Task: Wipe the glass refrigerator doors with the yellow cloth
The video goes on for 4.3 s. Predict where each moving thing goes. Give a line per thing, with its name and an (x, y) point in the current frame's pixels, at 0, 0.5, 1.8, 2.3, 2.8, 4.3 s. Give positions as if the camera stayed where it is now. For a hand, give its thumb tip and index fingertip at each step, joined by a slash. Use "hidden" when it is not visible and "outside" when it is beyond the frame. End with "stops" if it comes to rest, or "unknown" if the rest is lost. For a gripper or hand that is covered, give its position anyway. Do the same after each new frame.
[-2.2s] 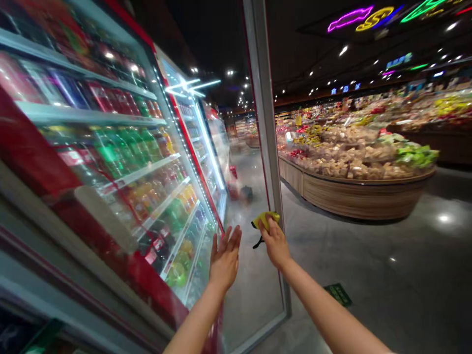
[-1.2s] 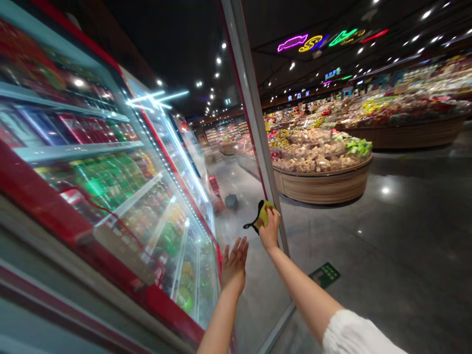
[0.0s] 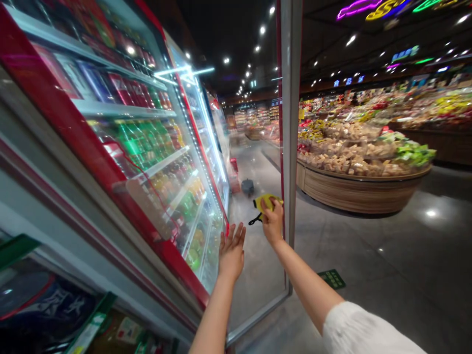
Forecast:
yellow cleaning cloth: (266, 204) (254, 212) (228, 223) (212, 231) (204, 232) (181, 258)
left hand: (239, 249)/(245, 228) (227, 254)/(231, 229) (210, 270)/(217, 242) (183, 283)/(192, 253) (191, 285)/(191, 257) (172, 310)/(177, 277)
right hand: (268, 214)/(263, 202) (259, 216)/(249, 209) (232, 225)/(220, 221) (212, 236)/(197, 232) (205, 240)/(187, 237) (173, 271)/(159, 270)

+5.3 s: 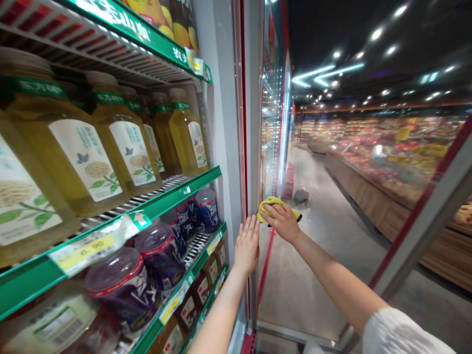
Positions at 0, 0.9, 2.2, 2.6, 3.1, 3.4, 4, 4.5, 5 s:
yellow cleaning cloth: (277, 209) (287, 201) (353, 211) (376, 215) (380, 221) (409, 219) (419, 210) (431, 197) (418, 193)
left hand: (249, 244)/(260, 221) (256, 231)/(263, 208) (295, 221)/(311, 204) (309, 218)/(326, 203) (324, 223)/(347, 209) (329, 224)/(349, 209) (356, 223)/(388, 211) (353, 214)/(382, 201) (340, 214)/(364, 200)
right hand: (267, 215)/(260, 211) (280, 209)/(271, 201) (340, 216)/(329, 202) (361, 222)/(352, 205) (379, 228)/(369, 211) (397, 229)/(393, 209) (413, 222)/(416, 201) (416, 213)/(422, 192) (406, 208)/(410, 188)

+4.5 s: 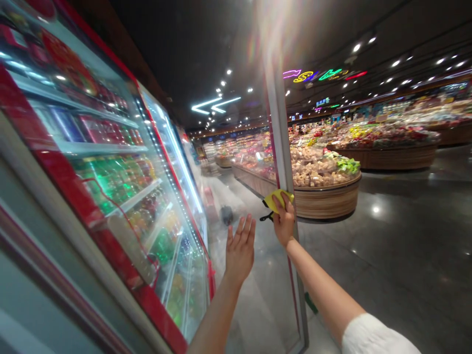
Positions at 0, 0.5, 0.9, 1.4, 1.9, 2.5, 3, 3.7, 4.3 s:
yellow cleaning cloth: (278, 201) (271, 202) (265, 205) (249, 216) (234, 229) (207, 238) (174, 249) (145, 275) (146, 250)
left hand: (246, 241)/(255, 222) (237, 248)/(244, 226) (228, 255)/(234, 233) (215, 264)/(221, 241) (200, 276)/(204, 252) (166, 307)/(165, 280) (141, 335)/(132, 305) outside/(91, 348) outside/(116, 323)
right hand: (278, 214)/(272, 199) (271, 215)/(264, 202) (266, 217)/(257, 205) (253, 225)/(238, 217) (234, 236)/(217, 233) (202, 249)/(179, 247) (174, 265)/(144, 271) (126, 312)/(113, 323) (116, 279)/(112, 277)

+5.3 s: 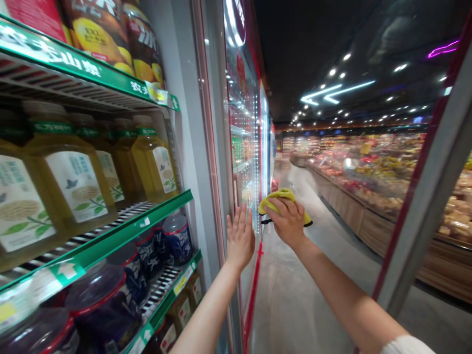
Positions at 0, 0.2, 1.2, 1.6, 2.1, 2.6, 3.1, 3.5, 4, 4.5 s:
yellow cleaning cloth: (282, 206) (295, 188) (340, 198) (338, 193) (311, 188) (286, 178) (247, 183) (251, 171) (288, 178) (303, 184)
left hand: (246, 231)/(250, 210) (252, 227)/(256, 206) (275, 217)/(278, 198) (270, 218)/(273, 199) (266, 218)/(269, 198) (244, 219)/(242, 200) (230, 226)/(224, 206) (230, 226)/(224, 206) unknown
right hand: (271, 209)/(264, 207) (285, 199)/(274, 192) (326, 203)/(316, 190) (321, 197)/(313, 185) (299, 193)/(289, 182) (270, 188)/(260, 179) (232, 201)/(233, 200) (236, 186)/(235, 185) (269, 180)/(265, 176) (290, 190)/(278, 178)

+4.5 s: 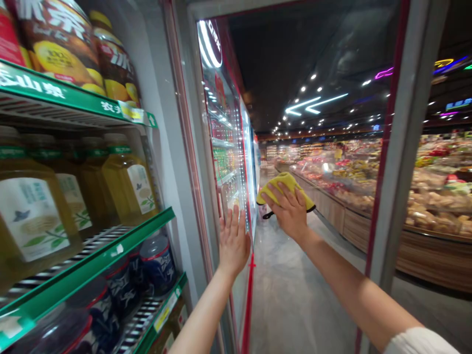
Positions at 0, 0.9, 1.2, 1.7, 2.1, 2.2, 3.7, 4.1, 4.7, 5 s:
yellow cleaning cloth: (285, 193) (326, 190) (346, 199) (369, 216) (372, 197) (373, 195) (335, 164) (315, 162) (244, 180) (231, 171)
left hand: (245, 231)/(244, 210) (291, 226)/(298, 206) (304, 225)/(316, 206) (316, 225)/(329, 207) (318, 215)/(328, 195) (316, 214)/(325, 194) (286, 212)/(288, 190) (268, 215)/(269, 195) (237, 227)/(234, 207) (224, 231)/(219, 212)
right hand: (274, 199)/(261, 189) (322, 199)/(306, 188) (340, 205)/(326, 191) (362, 222)/(353, 204) (364, 204)/(356, 184) (364, 200)/(356, 179) (325, 172)/(317, 160) (305, 168)/(297, 159) (230, 183)/(224, 182) (218, 179)/(210, 179)

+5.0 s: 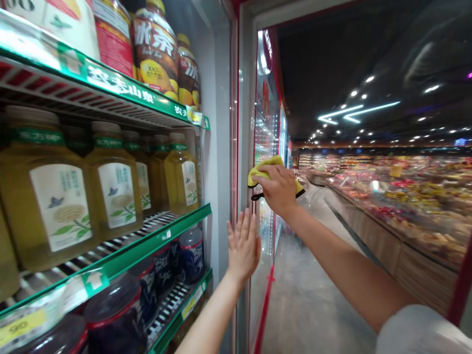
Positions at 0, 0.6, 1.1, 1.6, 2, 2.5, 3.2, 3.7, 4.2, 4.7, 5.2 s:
yellow cleaning cloth: (273, 175) (261, 175) (260, 176) (281, 159) (302, 158) (341, 166) outside outside (426, 133) (299, 134) (275, 82)
left hand: (256, 235)/(255, 215) (247, 236)/(244, 217) (247, 235)/(246, 214) (256, 206)/(257, 183) (266, 191)/(265, 165) (295, 183)/(304, 153) (326, 187)/(346, 160) (333, 187)/(355, 160) (322, 185)/(337, 158) (276, 185)/(279, 159) (259, 160)/(258, 133)
right hand: (258, 181)/(251, 180) (245, 182)/(239, 179) (248, 183)/(239, 176) (262, 167)/(256, 160) (283, 165)/(273, 154) (328, 171)/(317, 156) (437, 176)/(445, 146) (460, 184)/(455, 155) (400, 142)/(387, 127) (282, 144)/(272, 139) (259, 91)/(250, 87)

